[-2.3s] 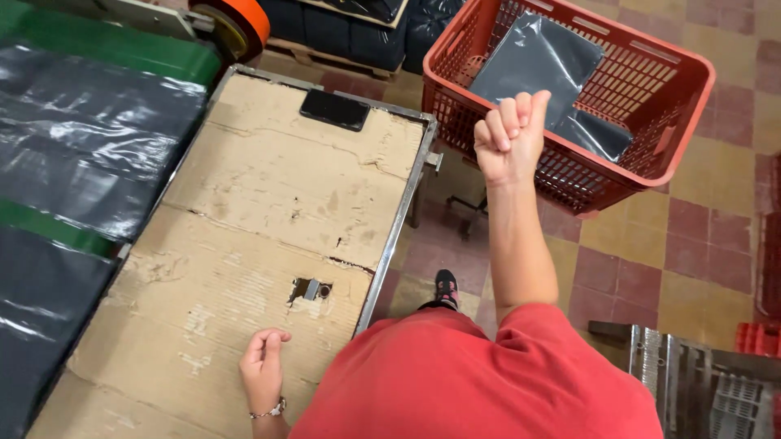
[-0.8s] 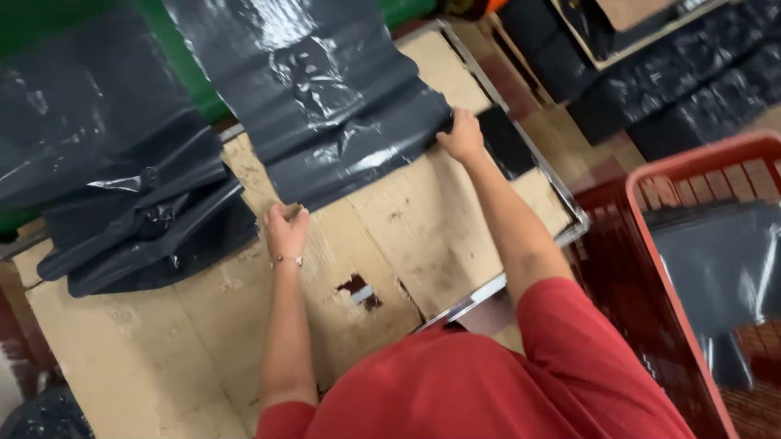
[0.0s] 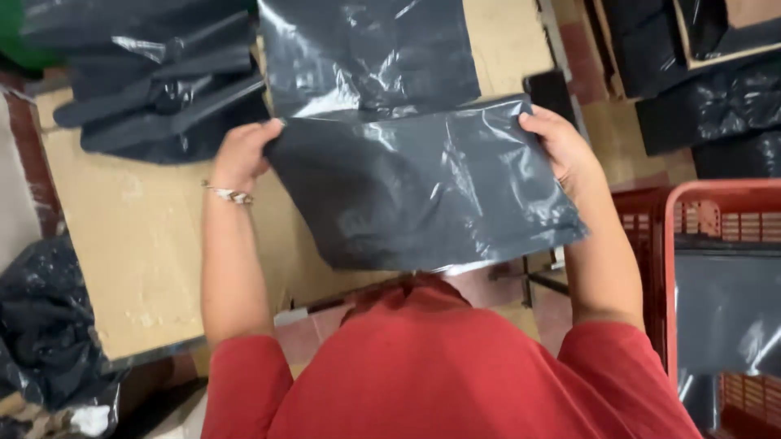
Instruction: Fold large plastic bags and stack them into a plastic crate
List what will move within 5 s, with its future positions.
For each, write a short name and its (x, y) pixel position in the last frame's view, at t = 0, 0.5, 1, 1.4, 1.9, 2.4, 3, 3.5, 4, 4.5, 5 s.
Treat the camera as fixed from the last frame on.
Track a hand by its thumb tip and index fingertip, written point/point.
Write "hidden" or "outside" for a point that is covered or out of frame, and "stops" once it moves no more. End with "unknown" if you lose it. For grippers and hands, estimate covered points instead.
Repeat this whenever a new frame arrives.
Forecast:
dark gray plastic bag: (397, 134) (387, 223) (388, 275) (398, 116) (394, 83) (394, 77) (389, 89) (387, 102) (390, 164) (396, 163) (451, 171)
left hand: (284, 127)/(279, 136) (320, 286)/(298, 263) (252, 291)/(270, 292) (294, 67)/(284, 68) (298, 74)/(284, 73) (336, 72)/(298, 48) (392, 121)/(379, 82) (354, 108)/(366, 108) (307, 131)/(298, 127) (356, 245)/(351, 245) (399, 149)/(395, 154)
right hand: (516, 121)/(512, 117) (495, 249)/(514, 216) (607, 247)/(609, 220) (488, 36)/(490, 34) (471, 39)/(476, 3) (416, 62)/(409, 37) (410, 57)/(405, 23) (427, 20)/(426, 11) (469, 198)/(458, 185) (384, 246)/(373, 207) (479, 217)/(472, 221)

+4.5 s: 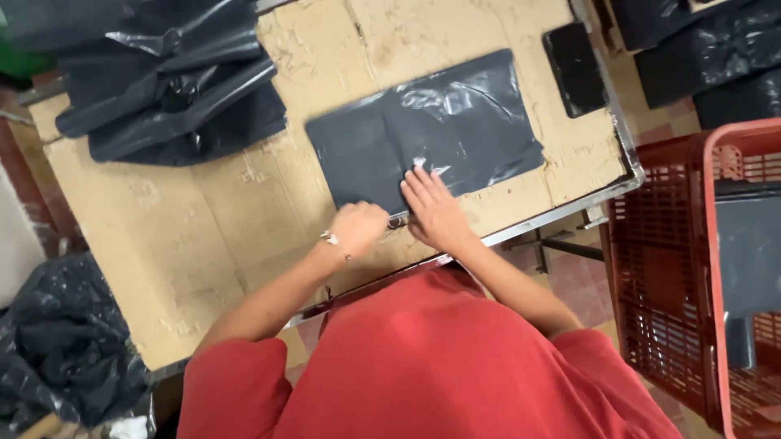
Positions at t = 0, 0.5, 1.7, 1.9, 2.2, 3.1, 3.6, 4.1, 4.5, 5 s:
dark gray plastic bag: (425, 137) (478, 138) (455, 139) stops
dark gray plastic bag: (165, 79) (165, 79) (183, 65) (174, 72) (260, 146) (246, 230) (270, 167) (263, 169) (247, 168) (296, 207)
left hand: (387, 226)/(381, 227) (424, 122)/(417, 128) (304, 234)/(300, 228) (311, 187)/(309, 179) (187, 214)/(212, 199) (34, 381)/(80, 366) (148, 200)/(119, 188) (173, 186)/(137, 174) (201, 192)/(216, 177) (190, 228)/(165, 223)
right hand: (417, 223)/(404, 184) (507, 184)/(498, 189) (235, 129)/(246, 120) (202, 115)/(207, 119) (326, 155)/(333, 155) (350, 187)/(351, 182) (275, 69)/(285, 61) (260, 77)/(273, 48) (217, 86)/(211, 70) (344, 199)/(340, 203)

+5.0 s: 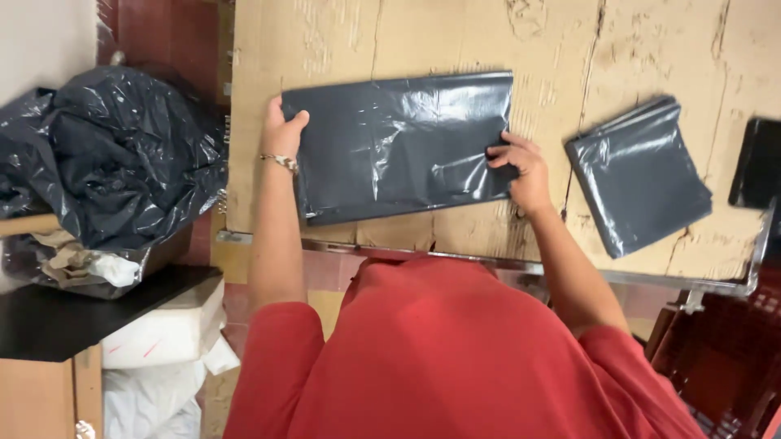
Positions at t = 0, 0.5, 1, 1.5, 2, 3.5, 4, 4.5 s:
dark gray plastic bag: (639, 174) (639, 174) (639, 174) (639, 174) (639, 174) (638, 173) outside outside
dark gray plastic bag: (400, 146) (402, 139) (429, 181) (451, 157) (604, 204) (667, 180) outside outside
left hand: (309, 112)/(288, 94) (345, 213)/(348, 208) (401, 144)/(407, 176) (401, 131)/(381, 123) (570, 225)/(550, 202) (653, 142)/(652, 127) outside outside
right hand: (493, 165)/(490, 167) (431, 200)/(420, 182) (432, 249)/(423, 241) (478, 190)/(470, 201) (579, 220)/(582, 208) (642, 230)/(687, 199) outside outside

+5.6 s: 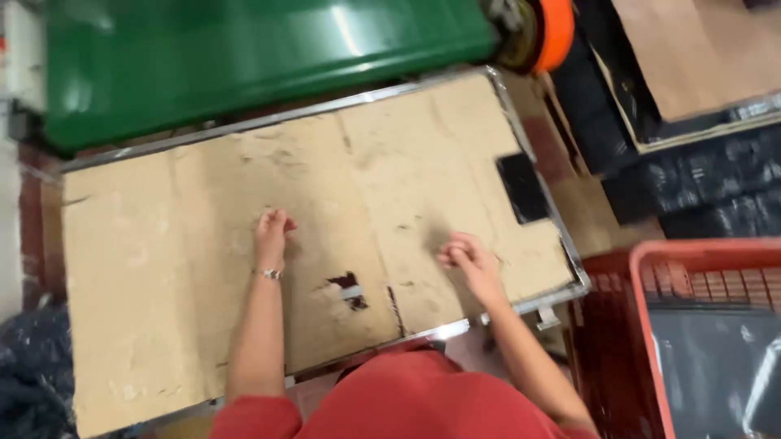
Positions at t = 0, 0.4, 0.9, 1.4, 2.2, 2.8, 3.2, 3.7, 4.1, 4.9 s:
dark gray plastic bag: hidden outside (157, 91) (169, 240) (198, 278) (190, 299) (194, 300) (172, 309) (175, 314) (24, 334)
dark gray plastic bag: hidden outside (341, 46) (414, 190) stops
left hand: (285, 212)/(285, 214) (205, 148)/(222, 153) (191, 160)/(195, 166) (217, 344)/(224, 354) (220, 268)/(216, 240) (193, 299)/(190, 281) (203, 293)/(203, 258) (190, 379)/(191, 383) (222, 394)/(204, 381) outside
right hand: (457, 248)/(454, 236) (364, 131)/(355, 134) (379, 134)/(375, 147) (334, 282)/(319, 293) (315, 315)/(313, 279) (297, 284)/(293, 281) (314, 298)/(295, 290) (314, 289)/(304, 291) (284, 313)/(277, 292) (283, 300)/(278, 295)

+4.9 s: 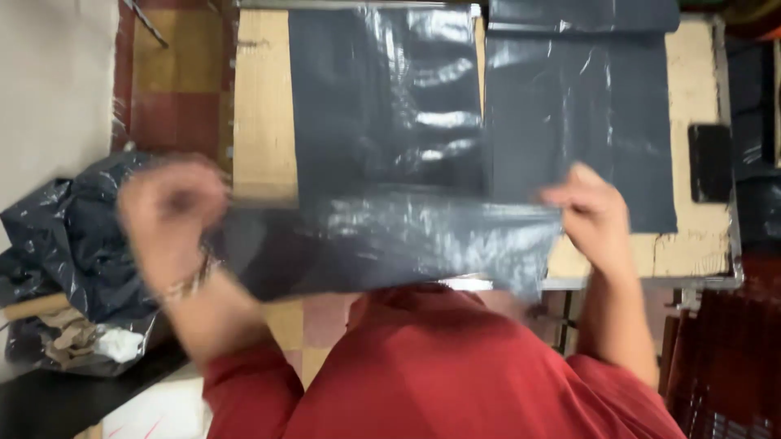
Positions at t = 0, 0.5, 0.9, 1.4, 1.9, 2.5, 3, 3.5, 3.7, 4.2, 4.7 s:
dark gray plastic bag: (388, 159) (387, 123) (388, 123) (396, 155) (389, 172) (390, 173) (402, 201) (382, 216) (370, 205) stops
dark gray plastic bag: (580, 116) (580, 116) (580, 116) (580, 116) (580, 116) (580, 116) (580, 116) (580, 116) (551, 146) (547, 136) (553, 149)
left hand: (208, 215)/(219, 190) (304, 98)/(296, 108) (326, 102)/(311, 82) (288, 93)/(340, 99) (313, 180)/(277, 157) (338, 245)/(333, 248) (341, 179)/(350, 188) (365, 183)/(357, 163) (526, 199)/(527, 192) (579, 201)/(579, 203) (536, 215)/(545, 227)
right hand: (542, 204)/(536, 198) (460, 66)/(470, 64) (444, 45)/(462, 45) (472, 134)/(464, 125) (480, 207)/(474, 204) (382, 246)/(372, 219) (432, 245)/(426, 241) (598, 226)/(598, 226) (660, 210)/(673, 209) (637, 212)/(653, 209) (652, 194)/(682, 182)

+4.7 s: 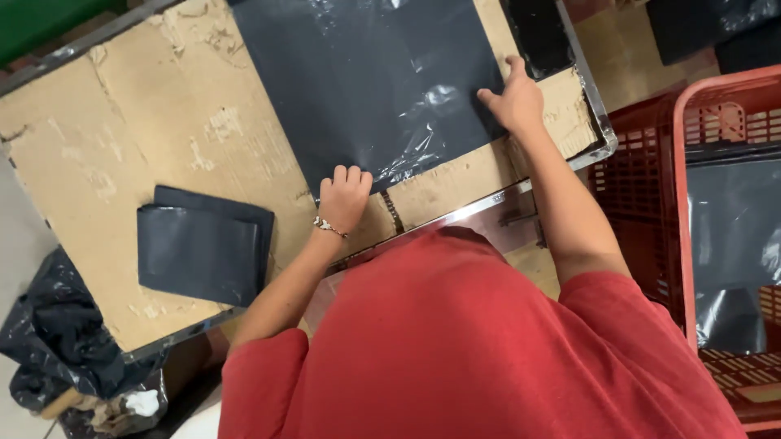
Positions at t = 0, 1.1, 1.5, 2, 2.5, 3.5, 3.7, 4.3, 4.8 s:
dark gray plastic bag: (372, 85) (379, 171) (353, 63) (363, 63) (364, 64) (383, 121) (385, 122) (386, 125) (438, 119)
left hand: (348, 183)/(358, 192) (185, 329)/(203, 323) (203, 66)/(224, 69) (264, 66)/(241, 66) (380, 80)/(361, 57) (270, 100)/(274, 98) (282, 120)/(265, 112) (382, 221)/(379, 222) (368, 107)/(367, 124)
right hand: (479, 94)/(507, 64) (650, 215)/(619, 178) outside outside outside (464, 111)/(464, 116) (477, 114)/(468, 119) (387, 210)/(372, 188) (476, 159)/(469, 162)

